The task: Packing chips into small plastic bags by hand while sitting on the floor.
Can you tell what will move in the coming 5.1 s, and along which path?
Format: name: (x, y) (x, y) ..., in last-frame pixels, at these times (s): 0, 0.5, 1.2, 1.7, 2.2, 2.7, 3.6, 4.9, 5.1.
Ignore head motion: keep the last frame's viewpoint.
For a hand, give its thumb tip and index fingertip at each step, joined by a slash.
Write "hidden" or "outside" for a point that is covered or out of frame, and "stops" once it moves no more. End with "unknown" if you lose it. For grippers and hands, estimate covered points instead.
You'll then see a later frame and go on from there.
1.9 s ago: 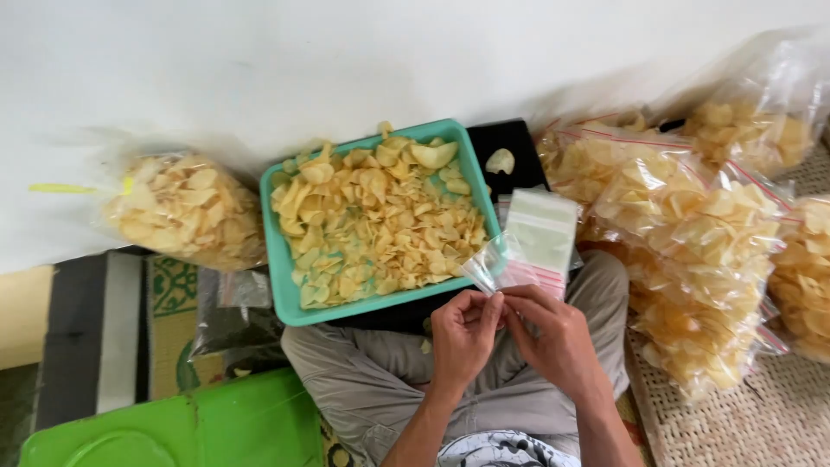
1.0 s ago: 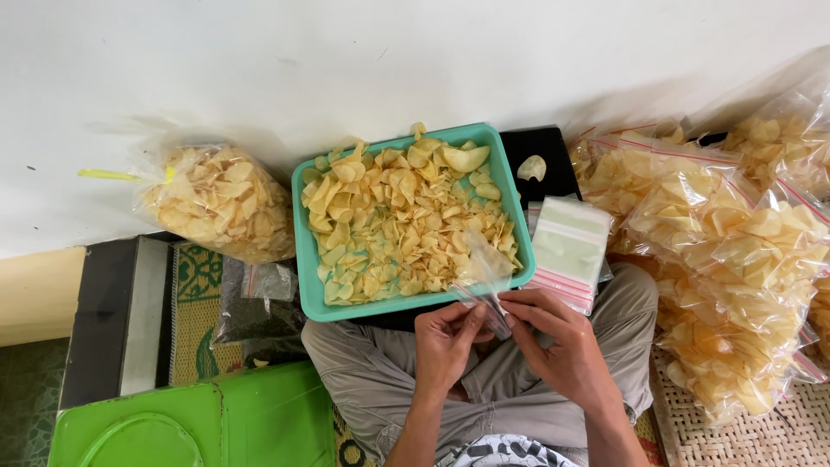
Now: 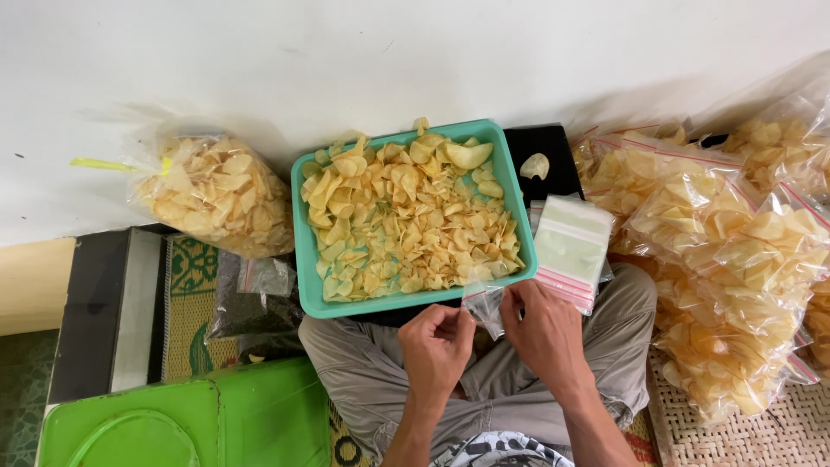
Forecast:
small clear zip bag with red seal: (482, 301) (480, 287) (473, 334) (450, 311) (444, 300) (428, 283) (402, 264) (395, 251) (394, 250)
large oblong chip: (468, 154) (468, 154) (468, 154) (468, 154) (468, 154) (468, 154) (456, 155) (447, 202) (445, 214)
left hand: (467, 313)/(463, 322) (459, 315)/(453, 323) (459, 307)/(451, 306) (443, 306)/(433, 298) (442, 314)/(433, 307) (441, 316)/(445, 291) (425, 278)/(422, 261) (411, 278)/(409, 262) (409, 277)/(408, 260)
right hand: (508, 296)/(517, 296) (502, 304)/(494, 291) (495, 313)/(486, 315) (484, 311)/(467, 301) (476, 300)/(473, 291) (456, 304)/(455, 284) (479, 168)/(476, 144) (473, 209)/(481, 201) (468, 231)/(479, 222)

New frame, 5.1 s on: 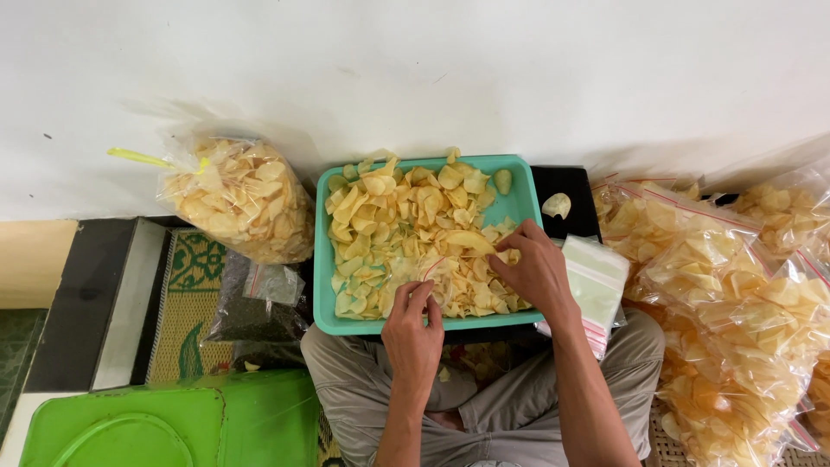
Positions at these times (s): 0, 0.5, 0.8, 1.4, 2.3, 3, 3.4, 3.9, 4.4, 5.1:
small clear zip bag with red seal: (418, 272) (421, 279) (438, 286) (431, 282) (434, 280) (434, 284) (436, 282) (438, 288) stops
large oblong chip: (469, 241) (476, 299) (453, 283) (427, 280) (426, 275) (426, 279) stops
left hand: (429, 301)/(431, 284) (435, 303)/(434, 284) (467, 315)/(467, 298) (461, 313)/(461, 299) (436, 290)/(435, 280) (438, 301)/(434, 288) (429, 293)/(430, 283) stops
right hand: (491, 261)/(502, 254) (497, 325)/(513, 321) (474, 305)/(487, 297) (461, 304)/(465, 295) (506, 267)/(510, 264) (474, 303)/(469, 290) (498, 272)/(495, 252) (508, 271)/(505, 246) (499, 278)/(499, 276) (477, 278)/(470, 251)

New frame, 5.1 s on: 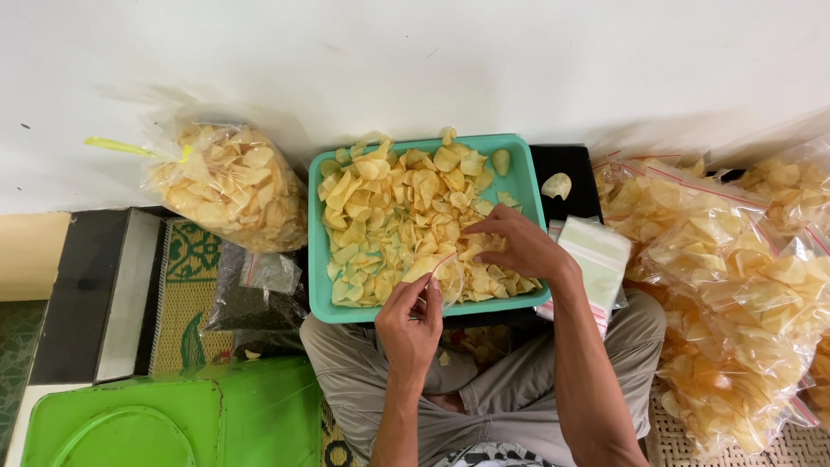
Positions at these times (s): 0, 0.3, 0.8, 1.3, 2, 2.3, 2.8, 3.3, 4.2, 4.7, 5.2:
small clear zip bag with red seal: (433, 274) (432, 273) (434, 273) (433, 274) (435, 272) (425, 270) (409, 270) (408, 271) (417, 275) (405, 272) (405, 270)
curled yellow chip: hidden (478, 256) (490, 260) (491, 259) (466, 270) (444, 268) hidden hidden hidden hidden hidden
round yellow chip: hidden hidden hidden hidden hidden hidden hidden (429, 200) (442, 273) hidden hidden
left hand: (430, 280)/(431, 273) (429, 279)/(430, 272) (432, 280)/(433, 273) (433, 281)/(432, 273) (454, 292)/(450, 277) (439, 289)/(433, 273) (394, 278)/(393, 266) (403, 280)/(398, 269) (433, 292)/(429, 279) (420, 294)/(416, 278) (405, 281)/(402, 268)
right hand: (477, 261)/(469, 234) (482, 269)/(477, 250) (490, 274)/(490, 255) (490, 272)/(495, 256) (461, 283)/(484, 275) (444, 282)/(445, 279) (435, 233)/(434, 222) (440, 210)/(449, 207) (443, 288)/(453, 283) (422, 286)/(416, 278) (466, 186)/(466, 187)

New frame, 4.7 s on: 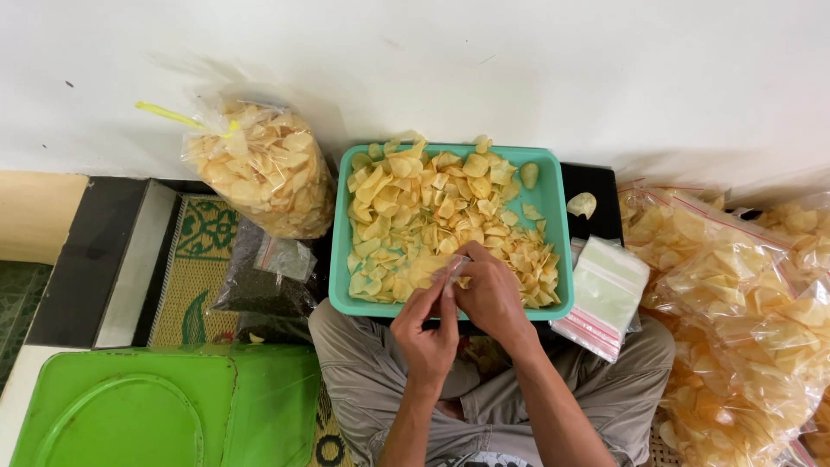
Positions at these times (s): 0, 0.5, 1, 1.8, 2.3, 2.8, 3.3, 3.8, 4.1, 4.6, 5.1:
small clear zip bag with red seal: (434, 270) (433, 267) (434, 266) (445, 271) (441, 274) (408, 273) (407, 275) (404, 278) (405, 277) stops
yellow chip: hidden hidden (470, 203) (463, 274) (458, 270) hidden hidden hidden hidden hidden hidden
pale yellow chip: hidden hidden hidden hidden hidden hidden hidden hidden hidden (431, 244) (428, 269)
left hand: (450, 292)/(448, 276) (433, 279)/(431, 265) (432, 279)/(429, 267) (446, 285)/(447, 271) (446, 287)/(447, 272) (417, 284)/(415, 271) (396, 278)/(396, 269) (392, 282)/(392, 274) (392, 282)/(392, 274) (402, 285)/(398, 275) (415, 287)/(415, 274)
right hand: (447, 286)/(442, 277) (498, 192)/(497, 193) (477, 206)/(487, 202) (468, 283)/(479, 280) (459, 272)/(470, 282) (419, 274)/(437, 283) (421, 265)/(423, 263) (407, 209)/(425, 208) (413, 209)/(418, 208) (452, 245)/(457, 243) (426, 283)/(435, 288)

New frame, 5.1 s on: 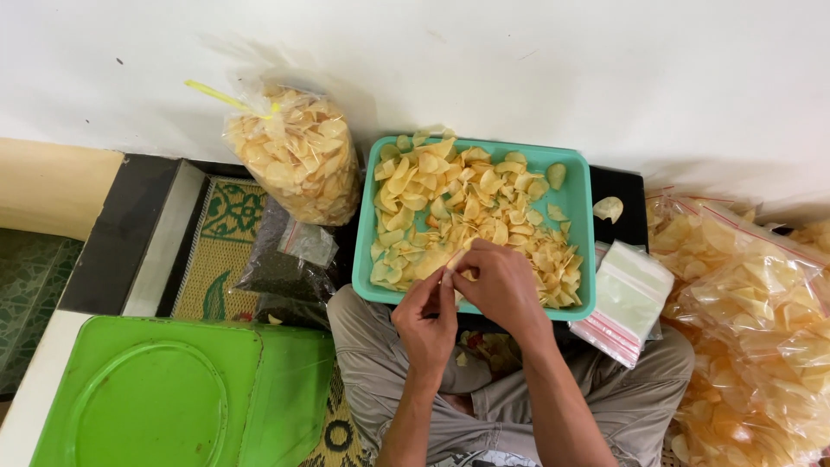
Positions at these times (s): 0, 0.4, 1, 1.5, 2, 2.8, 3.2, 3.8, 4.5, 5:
small clear zip bag with red seal: (438, 265) (421, 266) (425, 268) (440, 269) (433, 271) (380, 271) stops
pale yellow chip: hidden hidden (452, 215) (456, 272) hidden hidden hidden hidden hidden hidden
left hand: (443, 276)/(444, 263) (408, 273)/(407, 263) (414, 274)/(412, 264) (428, 275)/(423, 263) (422, 280)/(424, 265) (362, 277)/(364, 269) (359, 282)/(361, 274) (361, 284)/(362, 275) (364, 286)/(366, 276) (367, 286)/(368, 277)
right hand: (452, 274)/(460, 279) (453, 207)/(458, 207) (465, 221)/(464, 221) (475, 276)/(470, 269) (447, 274)/(451, 291) (438, 224)/(434, 217) (419, 243)/(428, 235) (416, 216)/(416, 215) (420, 232)/(415, 230) (417, 225)/(414, 211)

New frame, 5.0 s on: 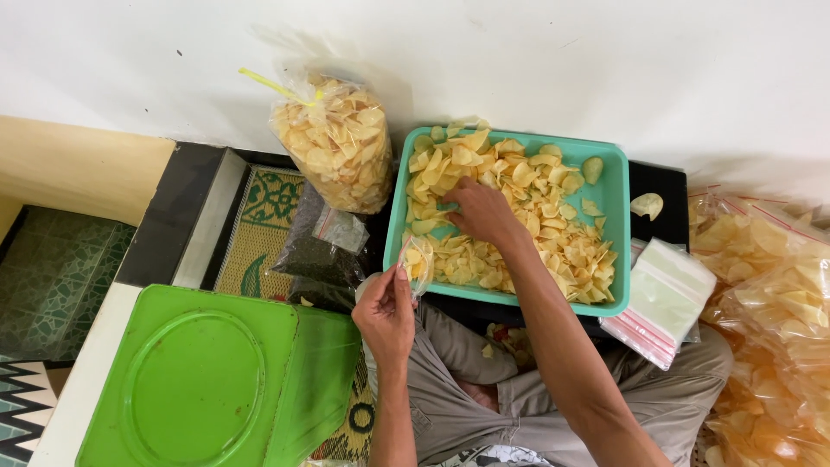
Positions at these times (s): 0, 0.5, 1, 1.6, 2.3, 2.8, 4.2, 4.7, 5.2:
small clear zip bag with red seal: (415, 262) (431, 264) (468, 271) (473, 270) (475, 266) (466, 264) (543, 280) (530, 260) (537, 262)
thin yellow chip: hidden (462, 222) (498, 291) (505, 280) (502, 281) (486, 275) hidden hidden hidden
left hand: (401, 272)/(402, 264) (422, 275)/(421, 263) (487, 291)/(484, 276) (507, 302)/(506, 287) (488, 288)/(484, 274) (475, 278)/(474, 263) (538, 315)/(531, 268) (533, 311)/(510, 241) (545, 306)/(511, 242)
right hand: (450, 217)/(447, 204) (473, 234)/(480, 229) (516, 303)/(516, 298) (516, 300)/(523, 292) (518, 282)/(530, 288) (500, 283)/(503, 291) (578, 274)/(575, 241) (519, 309)/(533, 278) (537, 308)/(532, 302)

